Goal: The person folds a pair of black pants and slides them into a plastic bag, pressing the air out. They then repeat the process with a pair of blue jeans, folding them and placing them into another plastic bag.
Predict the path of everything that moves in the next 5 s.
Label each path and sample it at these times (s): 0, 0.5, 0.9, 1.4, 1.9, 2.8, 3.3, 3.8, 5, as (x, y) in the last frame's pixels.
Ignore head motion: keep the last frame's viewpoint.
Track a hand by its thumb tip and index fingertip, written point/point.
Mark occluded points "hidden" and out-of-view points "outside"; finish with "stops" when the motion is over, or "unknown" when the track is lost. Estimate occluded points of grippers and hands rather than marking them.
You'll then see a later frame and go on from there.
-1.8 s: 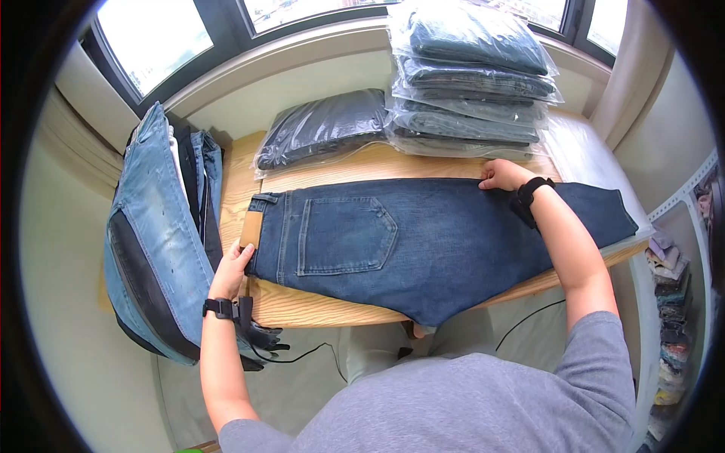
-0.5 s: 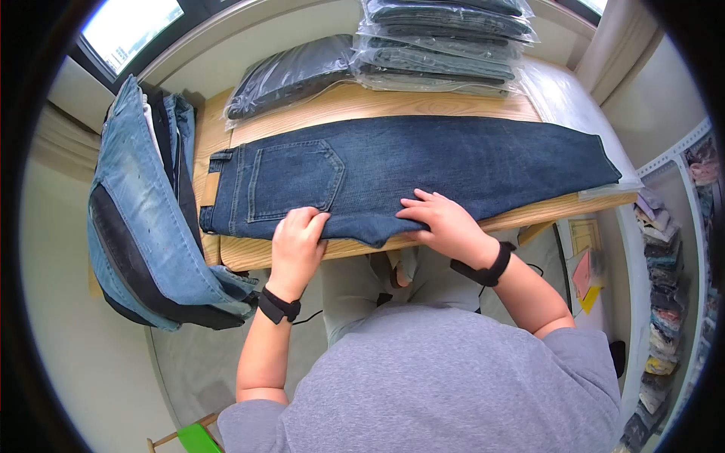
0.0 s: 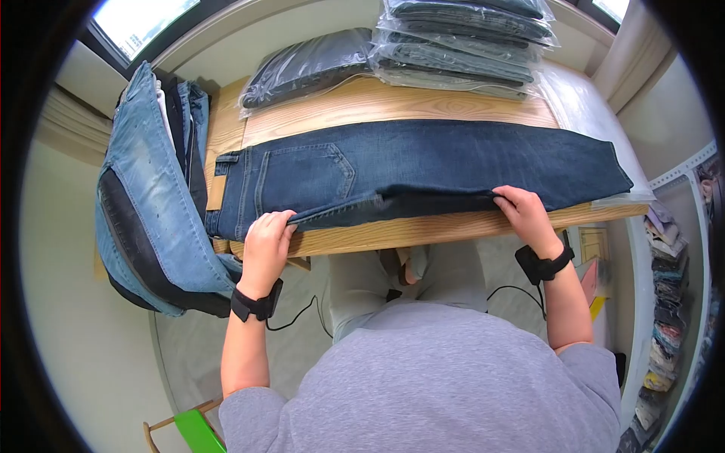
dark blue jeans: (408, 170) (403, 169) (411, 161) (446, 162) (436, 175) (449, 164) (450, 156) (388, 160) (390, 163)
left hand: (291, 230)/(291, 216) (283, 218)/(276, 217) (360, 229)/(383, 200) (392, 224)/(401, 190) unknown
right hand: (498, 200)/(495, 190) (483, 179)/(485, 182) (482, 178)/(485, 183) (526, 186)/(530, 184) (611, 177)/(614, 186) (619, 177)/(616, 188) (626, 109)/(613, 96) (427, 200)/(406, 166) (522, 204)/(514, 165)

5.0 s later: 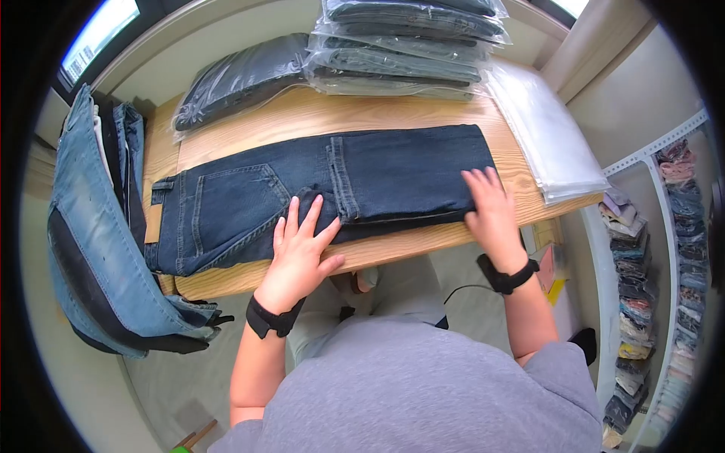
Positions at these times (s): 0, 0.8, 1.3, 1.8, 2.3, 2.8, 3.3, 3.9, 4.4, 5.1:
dark blue jeans: (328, 185) (322, 179) (314, 192) (336, 171) (415, 171) (410, 170) (414, 170) stops
clear plastic bag: (546, 130) (546, 130) (546, 130) (546, 130) (546, 130) (546, 130) (546, 130) (546, 130) (547, 128) (551, 98)
left hand: (339, 260)/(334, 223) (327, 260)/(325, 222) (162, 262)/(172, 256) (167, 100)/(177, 90) (359, 215)/(391, 173) (336, 230)/(379, 193) (339, 223)/(385, 194) stops
right hand: (472, 213)/(462, 174) (348, 228)/(345, 192) (344, 233)/(339, 195) (343, 233)/(343, 198) (351, 234)/(344, 225) (510, 184)/(516, 179) (500, 152)/(496, 155) (518, 162)/(520, 167) (548, 157)/(549, 157) (607, 124)/(600, 125)

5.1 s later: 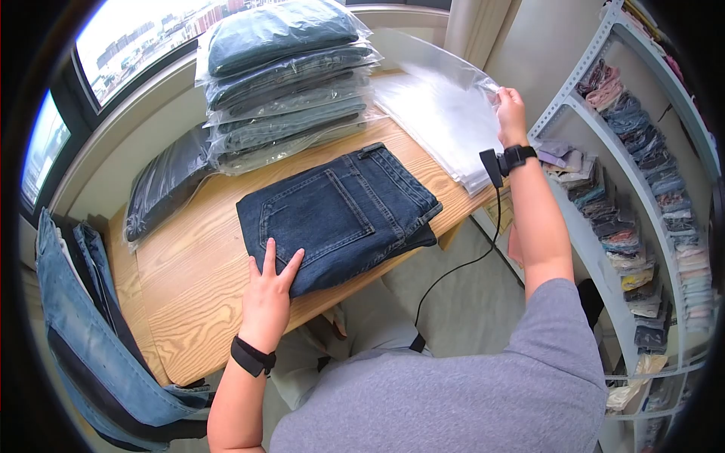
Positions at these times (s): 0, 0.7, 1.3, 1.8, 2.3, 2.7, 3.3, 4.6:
dark blue jeans: (334, 217) (342, 214) (342, 214) (342, 214) (342, 214) (342, 214) (342, 214) (396, 233)
clear plastic bag: (442, 91) (330, 233) (196, 281) (198, 313) (189, 316) (172, 286) (190, 285) (153, 265)
left hand: (273, 290)/(299, 253) (263, 232)/(275, 222) (126, 304)/(107, 271) (136, 335)/(119, 311) (122, 354)/(95, 326) (114, 339)/(86, 317) (139, 340)/(122, 323) (330, 269)/(325, 259)
right hand: (501, 88)/(494, 93) (281, 316)/(252, 297) (257, 335)/(234, 316) (251, 297)/(238, 271) (176, 220)/(163, 207) (169, 184)/(147, 191) (214, 180)/(211, 166) (473, 244)/(462, 229)

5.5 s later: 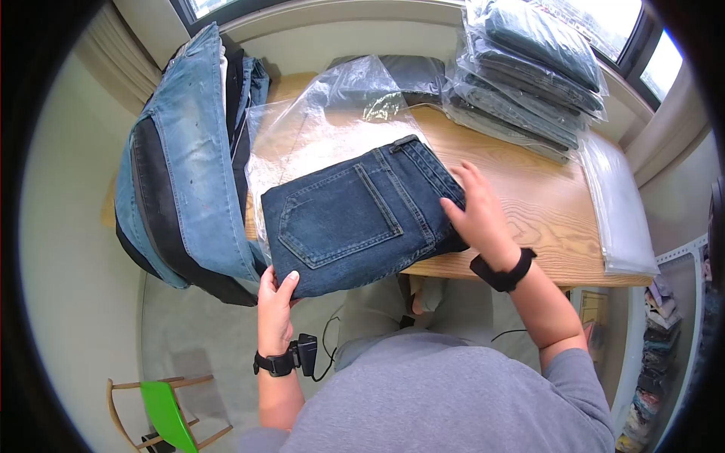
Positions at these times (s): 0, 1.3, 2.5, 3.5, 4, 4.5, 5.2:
dark blue jeans: (362, 215) (405, 202) (414, 200) (522, 225) (492, 246) (423, 283) (411, 293)
clear plastic bag: (323, 136) (323, 136) (323, 136) (356, 172) (351, 170) (348, 161) (348, 157)
left hand: (293, 272)/(286, 259) (393, 237)/(393, 187) (401, 263)/(399, 248) (347, 267)/(348, 266) (338, 271)/(358, 253) (324, 263)/(353, 219) (316, 263)/(338, 209)
right hand: (441, 203)/(445, 178) (447, 210)/(454, 189) (442, 203)/(438, 200) (562, 258)/(551, 227) (533, 277)/(527, 242) (468, 312)/(468, 275) (455, 318)/(448, 279)

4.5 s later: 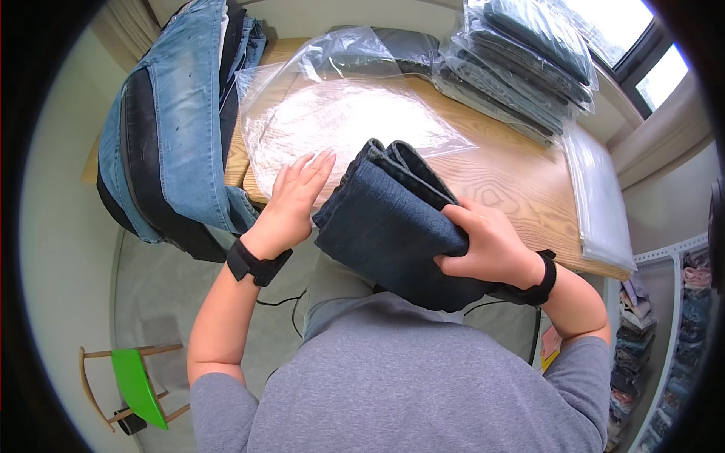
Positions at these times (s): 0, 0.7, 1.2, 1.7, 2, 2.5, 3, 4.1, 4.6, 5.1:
dark blue jeans: (399, 229) (385, 236) (395, 187) (415, 192) (392, 121) (371, 134) (360, 155) (322, 115) (314, 151) (314, 127)
clear plastic bag: (334, 119) (333, 114) (327, 102) (353, 101) (384, 120) (378, 130) (370, 146) (350, 163) (330, 206) (336, 203)
left hand: (300, 205)/(334, 159) (293, 202)/(321, 145) (286, 191)/(318, 133) (376, 191)/(448, 146) (415, 228)/(486, 198) (386, 244)/(446, 212) (339, 260)/(383, 230) (308, 298)/(331, 276) (260, 342)/(282, 329) (254, 350)/(273, 341)
right hand: (445, 260)/(446, 221) (431, 263)/(425, 224) (433, 187)/(426, 177) (443, 182)/(435, 164) (432, 149)/(434, 139) (366, 99)/(370, 64) (420, 169)/(426, 146) (338, 127)/(329, 128) (328, 162)/(312, 170) (319, 149)/(316, 142)

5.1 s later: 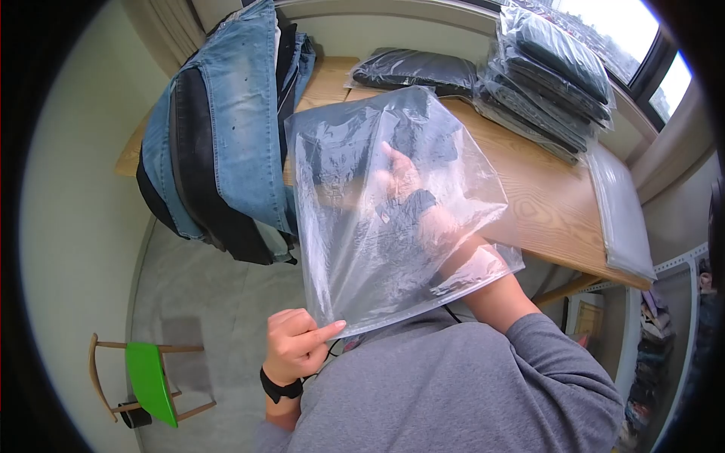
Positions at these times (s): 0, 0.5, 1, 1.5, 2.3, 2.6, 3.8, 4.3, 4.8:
dark blue jeans: (372, 138) (377, 134) (377, 134) (381, 124) (473, 157) (476, 158) (477, 176) (468, 177) (472, 184)
clear plastic bag: (391, 210) (397, 213) (398, 198) (395, 185) (466, 202) (471, 195) (475, 174) (471, 172) (474, 179)
left hand: (317, 337)/(343, 324) (302, 324)/(314, 307) (281, 167)/(288, 185) (317, 155)/(307, 179) (384, 173)/(382, 171) (368, 207)/(386, 178) (392, 116)/(396, 125) (362, 137)/(368, 156) (369, 165)/(371, 175)
right hand: (376, 158)/(372, 153) (420, 303)/(400, 280) (481, 132)/(484, 152) (452, 149)/(459, 159) (554, 229)/(549, 225) (540, 258)/(560, 230) (563, 184)/(554, 185) (564, 218)/(553, 221) (564, 226)/(553, 231)

